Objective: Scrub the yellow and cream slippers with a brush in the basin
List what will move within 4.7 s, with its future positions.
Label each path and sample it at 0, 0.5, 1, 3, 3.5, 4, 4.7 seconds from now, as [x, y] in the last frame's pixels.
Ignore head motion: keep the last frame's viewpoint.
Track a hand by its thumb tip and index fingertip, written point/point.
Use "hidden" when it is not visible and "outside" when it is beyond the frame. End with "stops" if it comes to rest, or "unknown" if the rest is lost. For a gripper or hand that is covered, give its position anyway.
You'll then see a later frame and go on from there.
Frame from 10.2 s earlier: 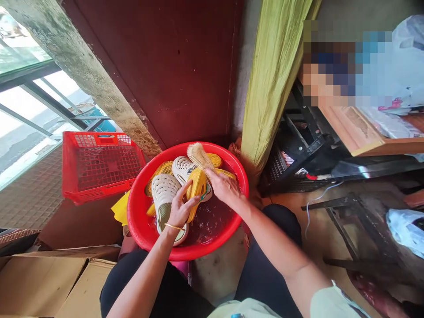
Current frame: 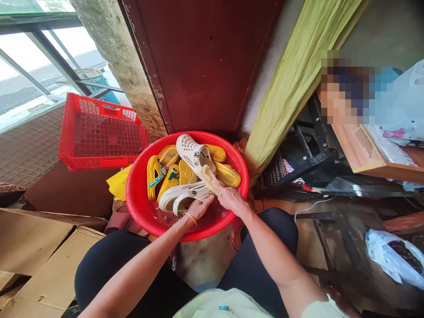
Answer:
scrub brush with blue handle: [212, 181] [187, 181] [213, 181] [199, 179] [203, 192] [188, 189] [214, 171]
cream clog: [185, 196] [181, 187] [189, 190] [165, 175] [169, 178] [166, 184] [184, 165]
left hand: [214, 197]/[214, 192] [202, 197]/[202, 199] [190, 181]/[191, 185] [155, 173]/[156, 167] [151, 173]/[143, 171] [155, 168]/[147, 161] [171, 179]/[161, 168]
right hand: [221, 195]/[214, 184] [201, 199]/[192, 186] [222, 196]/[214, 184] [200, 196]/[195, 181] [209, 204]/[203, 193] [198, 208]/[190, 194] [212, 176]/[214, 167]

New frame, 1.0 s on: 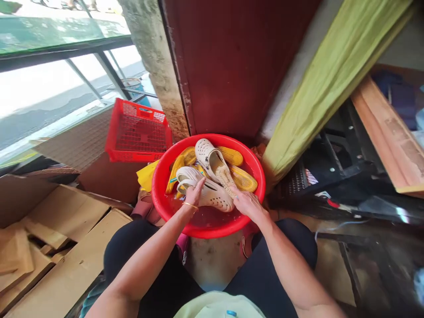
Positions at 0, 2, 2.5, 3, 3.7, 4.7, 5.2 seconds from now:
scrub brush with blue handle: [229, 184] [215, 179] [218, 193] [204, 189] [231, 174] [218, 172] [205, 182]
cream clog: [205, 189] [188, 172] [189, 176] [186, 180] [203, 165] [213, 174] [210, 179]
left hand: [207, 181]/[207, 185] [178, 170]/[180, 164] [174, 169]/[168, 167] [178, 165]/[172, 159] [191, 177]/[184, 166] [214, 196]/[198, 173] [181, 170]/[202, 170]
right hand: [236, 199]/[229, 187] [215, 196]/[211, 181] [223, 206]/[218, 194] [212, 207]/[206, 193] [229, 179]/[231, 170] [229, 191]/[223, 177] [220, 202]/[213, 187]

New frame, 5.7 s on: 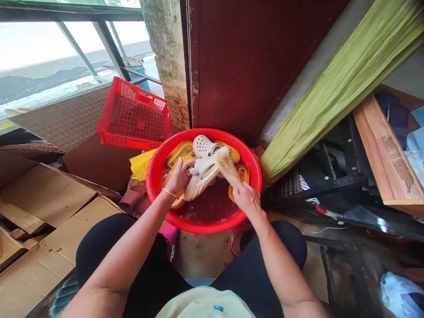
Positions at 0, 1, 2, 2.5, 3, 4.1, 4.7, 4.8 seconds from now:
scrub brush with blue handle: [229, 171] [257, 166] [245, 174] [235, 182] [236, 179] [212, 173] [196, 176] [199, 175]
yellow child's clog with teal strap: [174, 171] [174, 171] [174, 171] [174, 171] [206, 168] [207, 171] [216, 168] [216, 166]
cream clog: [206, 174] [217, 183] [181, 162] [185, 168] stops
left hand: [184, 159]/[198, 163] [212, 192]/[208, 190] [186, 171]/[178, 162] [202, 189]/[206, 175] [201, 171]/[202, 171] [193, 171]/[196, 167] [196, 177]/[198, 168] [197, 178]/[199, 169]
right hand: [234, 192]/[230, 177] [253, 182]/[254, 169] [244, 186]/[245, 175] [237, 195]/[235, 181] [240, 194]/[237, 182] [219, 194]/[218, 179] [213, 199]/[204, 185] [215, 195]/[207, 183]

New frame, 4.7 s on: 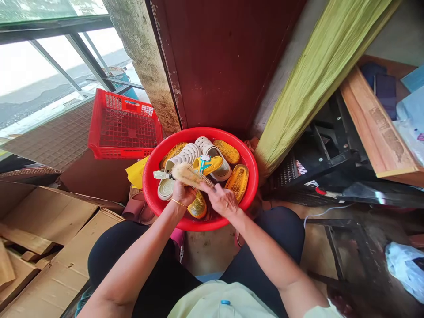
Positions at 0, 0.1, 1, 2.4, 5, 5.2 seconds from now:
scrub brush with blue handle: [190, 177] [193, 175] [220, 169] [214, 170] [219, 166] [222, 164]
yellow child's clog with teal strap: [206, 165] [206, 164] hidden hidden [171, 159] [172, 159]
right hand: [210, 196]/[200, 184] [212, 192]/[203, 181] [222, 188]/[219, 176] [219, 189]/[216, 176] [223, 186]/[221, 171] [221, 185]/[223, 168]

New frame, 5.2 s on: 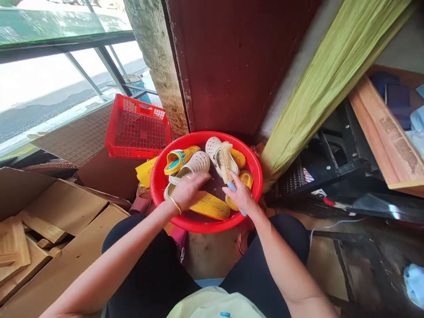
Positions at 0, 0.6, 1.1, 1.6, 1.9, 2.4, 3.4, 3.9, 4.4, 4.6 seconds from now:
scrub brush with blue handle: [227, 168] [233, 157] [203, 165] [209, 166] [230, 165] [233, 161] [208, 175] [215, 166] [229, 162] [217, 167]
yellow slide with green cartoon figure: [209, 206] [217, 201] [210, 184] [209, 188] [218, 184] [217, 177] [211, 182] [212, 186] [213, 185] [215, 191]
left hand: [206, 197]/[210, 180] [209, 213]/[221, 194] [216, 188]/[213, 175] [215, 193]/[215, 182] [218, 196]/[219, 175] [217, 184]/[210, 167] [211, 178]/[217, 184] [210, 176]/[215, 183] [211, 176]/[219, 180] [216, 187]/[222, 187]
right hand: [226, 188]/[228, 172] [233, 171]/[235, 160] [221, 184]/[215, 173] [227, 184]/[220, 174] [229, 176]/[231, 167] [218, 185]/[231, 165] [210, 194]/[209, 177] [231, 184]/[221, 172] [236, 180]/[230, 168] [228, 187]/[222, 175]

